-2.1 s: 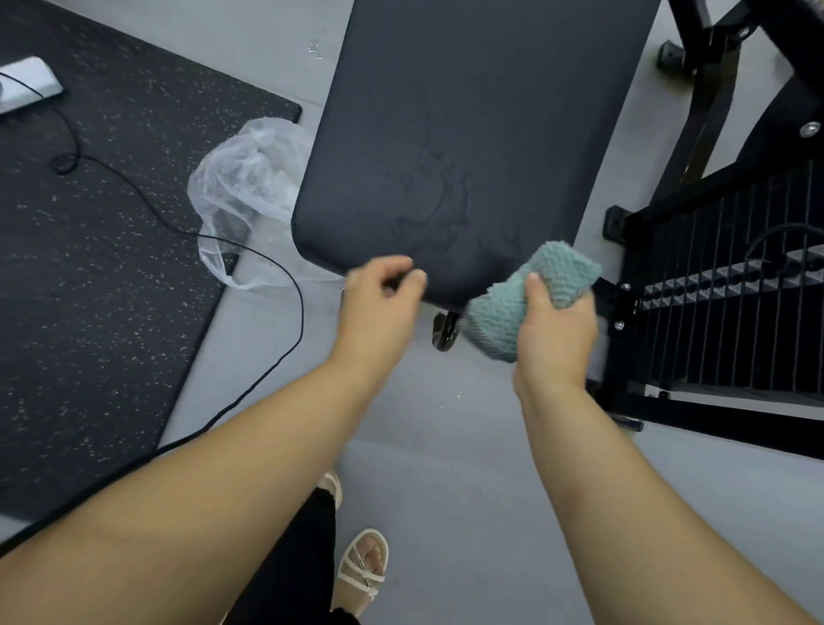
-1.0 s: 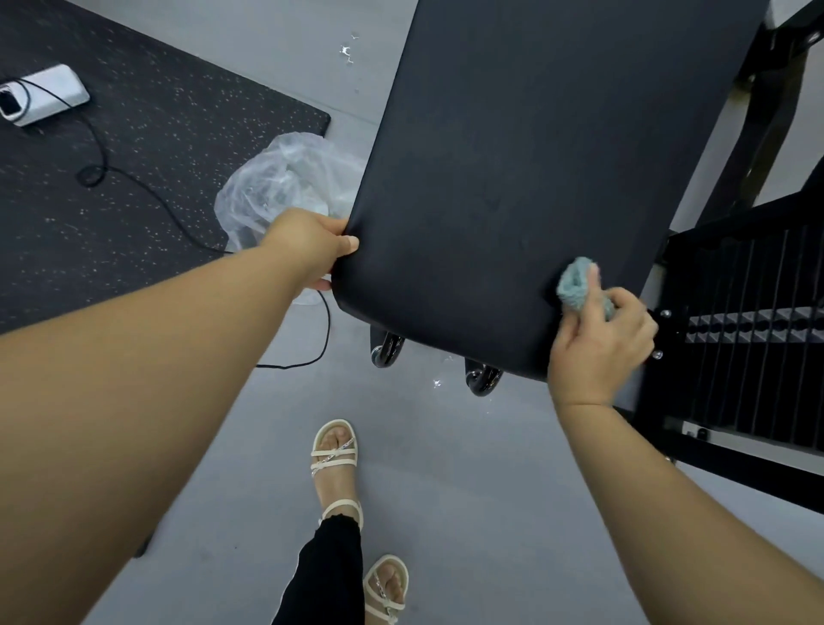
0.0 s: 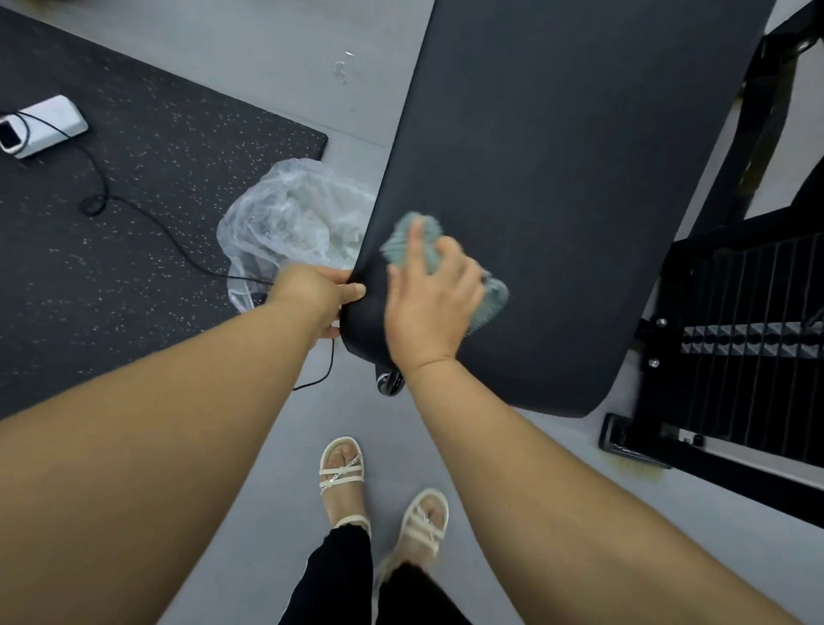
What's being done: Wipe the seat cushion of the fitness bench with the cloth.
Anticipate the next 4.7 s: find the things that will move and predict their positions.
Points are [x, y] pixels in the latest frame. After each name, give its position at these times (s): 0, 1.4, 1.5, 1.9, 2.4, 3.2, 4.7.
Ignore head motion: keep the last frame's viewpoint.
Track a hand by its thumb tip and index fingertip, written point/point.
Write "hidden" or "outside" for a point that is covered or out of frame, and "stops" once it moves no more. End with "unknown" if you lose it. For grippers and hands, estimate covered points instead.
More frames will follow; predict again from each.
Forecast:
teal cleaning cloth: [442, 268] [454, 193] [441, 212] [573, 169] [666, 168] [568, 17] outside
left hand: [363, 290]/[364, 276] [395, 204]/[407, 197] [391, 205]/[407, 200] [401, 206]/[402, 198] [470, 80]/[430, 71] [460, 71]/[435, 52] [548, 5]/outside
right hand: [397, 269]/[412, 227] [430, 214]/[426, 163] [439, 230]/[405, 186] [540, 166]/[580, 135] [648, 173]/[691, 139] [506, 46]/outside outside

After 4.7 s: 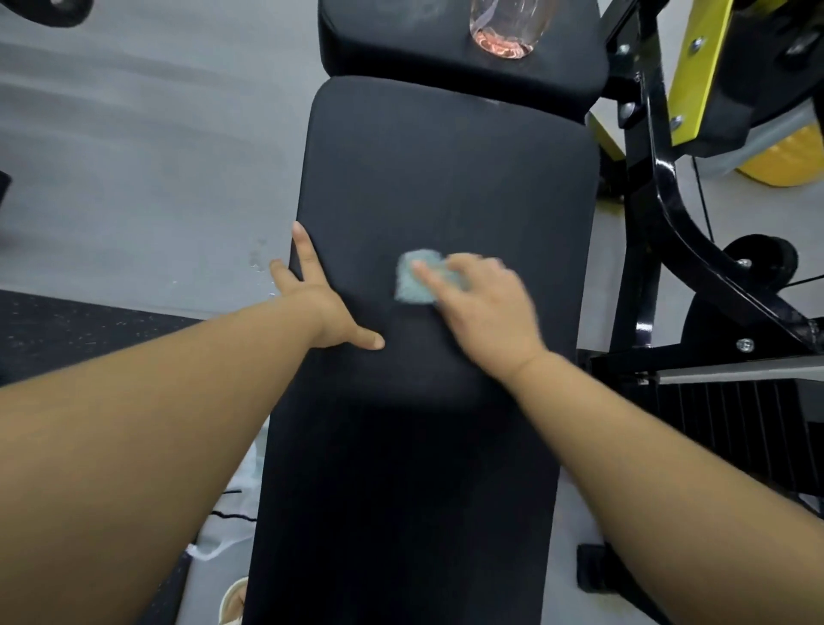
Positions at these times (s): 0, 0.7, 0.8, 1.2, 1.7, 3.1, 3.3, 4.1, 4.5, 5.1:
teal cleaning cloth: [435, 280] [505, 175] [563, 163] [353, 117] [440, 81] [358, 248] [303, 271] [293, 608] [357, 388] [395, 380]
left hand: [384, 341]/[294, 224] [382, 339]/[294, 221] [382, 337]/[293, 218] [380, 341]/[293, 225] [383, 340]/[292, 224] [257, 396]/[286, 374] [249, 411]/[277, 391] [237, 506]/[238, 512] [233, 481]/[246, 486] [279, 366]/[294, 338]
right hand: [453, 290]/[429, 254] [511, 189]/[517, 156] [557, 176]/[580, 139] [348, 146]/[342, 98] [416, 100]/[434, 82] [358, 271]/[355, 226] [306, 327]/[300, 278] [326, 619]/[280, 580] [357, 442]/[353, 388] [382, 431]/[390, 377]

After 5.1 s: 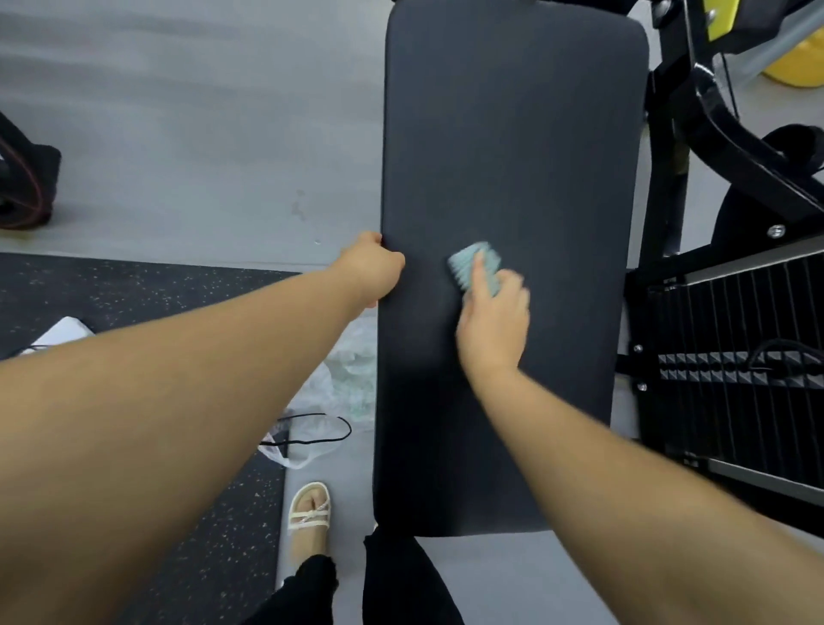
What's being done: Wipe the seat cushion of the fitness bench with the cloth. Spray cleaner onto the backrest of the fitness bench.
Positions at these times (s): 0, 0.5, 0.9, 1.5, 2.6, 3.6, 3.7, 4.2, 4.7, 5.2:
teal cleaning cloth: [478, 271] [521, 250] [641, 140] [614, 120] outside outside outside outside outside outside
left hand: [393, 256]/[394, 238] [418, 202]/[407, 147] [410, 195]/[434, 112] [404, 193]/[430, 114] [459, 96]/[462, 61] outside outside outside outside outside
right hand: [468, 316]/[474, 268] [491, 295]/[519, 257] [590, 210]/[626, 185] [566, 208]/[603, 175] [533, 70]/[542, 38] outside outside outside outside outside

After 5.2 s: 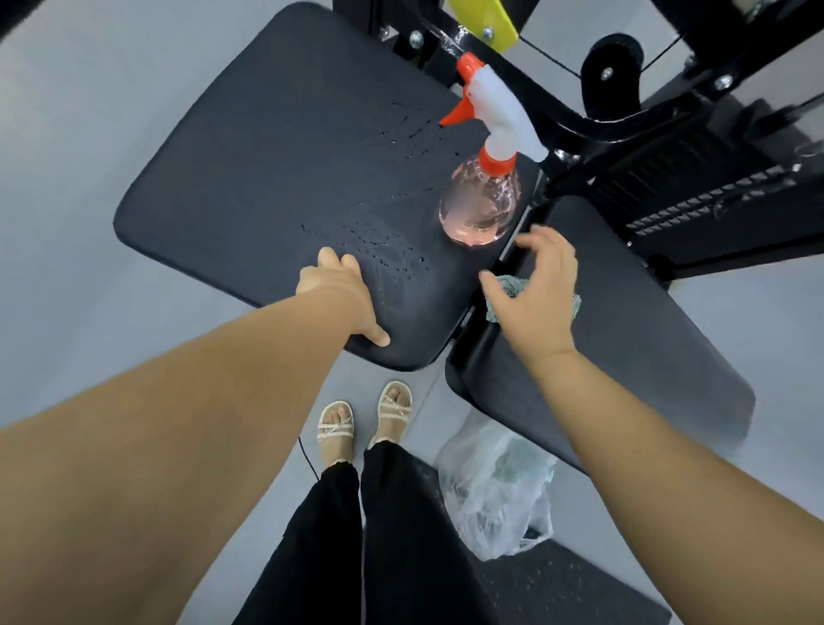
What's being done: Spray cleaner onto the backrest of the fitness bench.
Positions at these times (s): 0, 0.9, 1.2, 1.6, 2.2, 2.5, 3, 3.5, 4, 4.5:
pink spray bottle with white and orange trigger: [488, 174] [480, 187] [490, 203] [466, 261] [473, 409] [514, 381] [496, 314] [439, 319] [403, 218] [383, 236]
left hand: [389, 342]/[340, 277] [386, 344]/[340, 280] [376, 342]/[341, 282] [351, 349]/[343, 284] [345, 353]/[342, 290] [344, 353]/[343, 290] [349, 350]/[343, 292] [298, 295]/[267, 254] [285, 299]/[250, 275] [272, 292]/[251, 273]
right hand: [482, 266]/[510, 232] [442, 183]/[470, 113] [466, 176]/[466, 150] [432, 232]/[422, 186] [411, 344]/[401, 337] [464, 308]/[449, 291] [438, 242]/[429, 216] [359, 267]/[343, 251] [358, 144]/[352, 126] [327, 177]/[311, 158]

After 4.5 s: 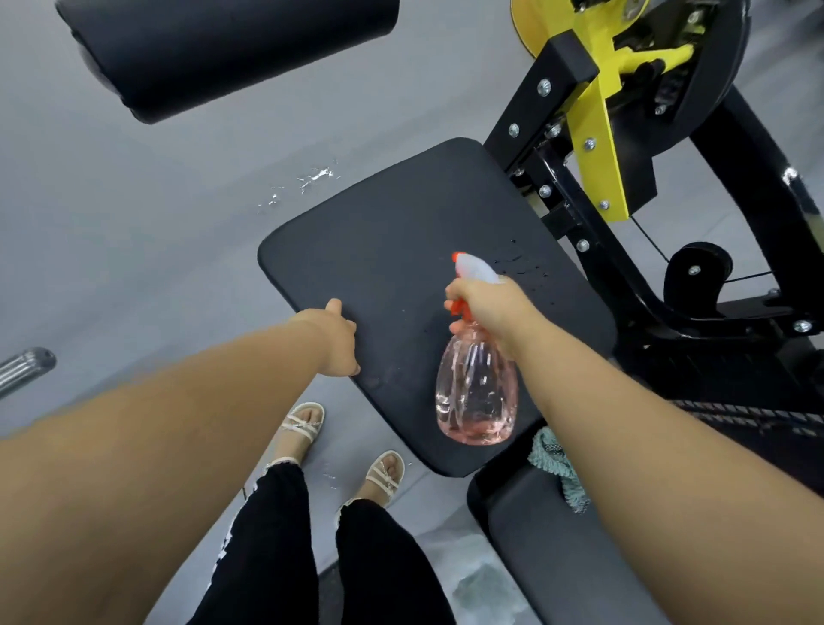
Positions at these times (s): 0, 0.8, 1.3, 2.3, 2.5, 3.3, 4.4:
pink spray bottle with white and orange trigger: [476, 358] [483, 343] [500, 511] [560, 463] [541, 434] [615, 246] [615, 179]
left hand: [360, 358]/[346, 330] [363, 316]/[366, 304] [407, 357]/[406, 329] [463, 360]/[456, 337] [480, 388]/[498, 349] [544, 286]/[534, 213] [492, 293]/[472, 215]
right hand: [452, 294]/[444, 273] [493, 276]/[494, 274] [511, 427]/[516, 405] [575, 380]/[589, 353] [553, 349]/[583, 317] [576, 242]/[606, 239] [583, 195]/[632, 201]

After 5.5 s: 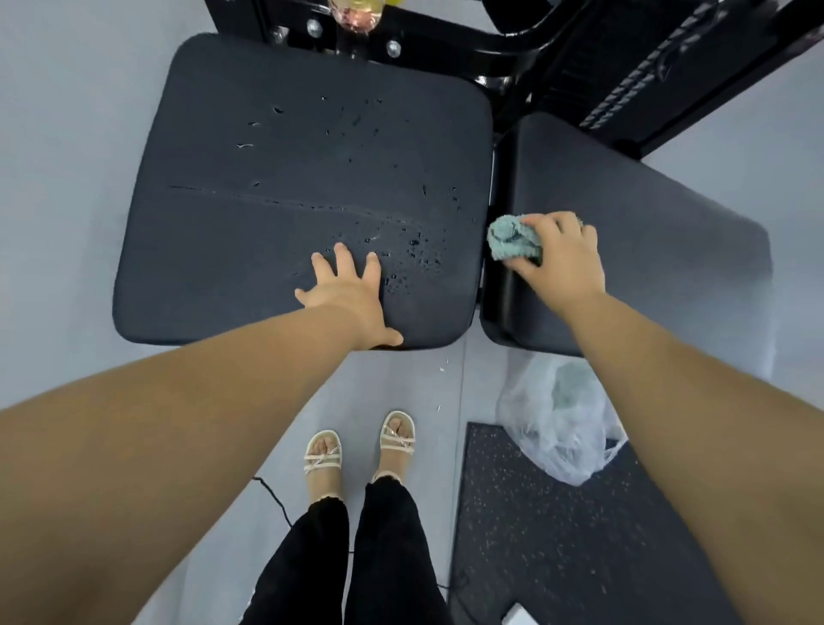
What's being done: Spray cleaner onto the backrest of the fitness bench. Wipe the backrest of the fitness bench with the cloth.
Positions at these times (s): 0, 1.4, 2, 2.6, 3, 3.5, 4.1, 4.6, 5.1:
teal cleaning cloth: [518, 238] [387, 275] [379, 283] [387, 264] [372, 223] [408, 156] [370, 169] [385, 128] [364, 114]
left hand: [403, 335]/[370, 249] [349, 327]/[313, 216] [350, 327]/[315, 216] [349, 325]/[313, 215] [347, 326]/[312, 220] [357, 233]/[294, 166] [358, 233]/[293, 173] stops
right hand: [510, 252]/[528, 220] [371, 283]/[375, 276] [375, 281]/[368, 278] [392, 248]/[383, 243] [364, 240]/[360, 231] [396, 166]/[391, 151] [362, 195]/[350, 171] [368, 163]/[360, 137] [352, 127]/[345, 105]

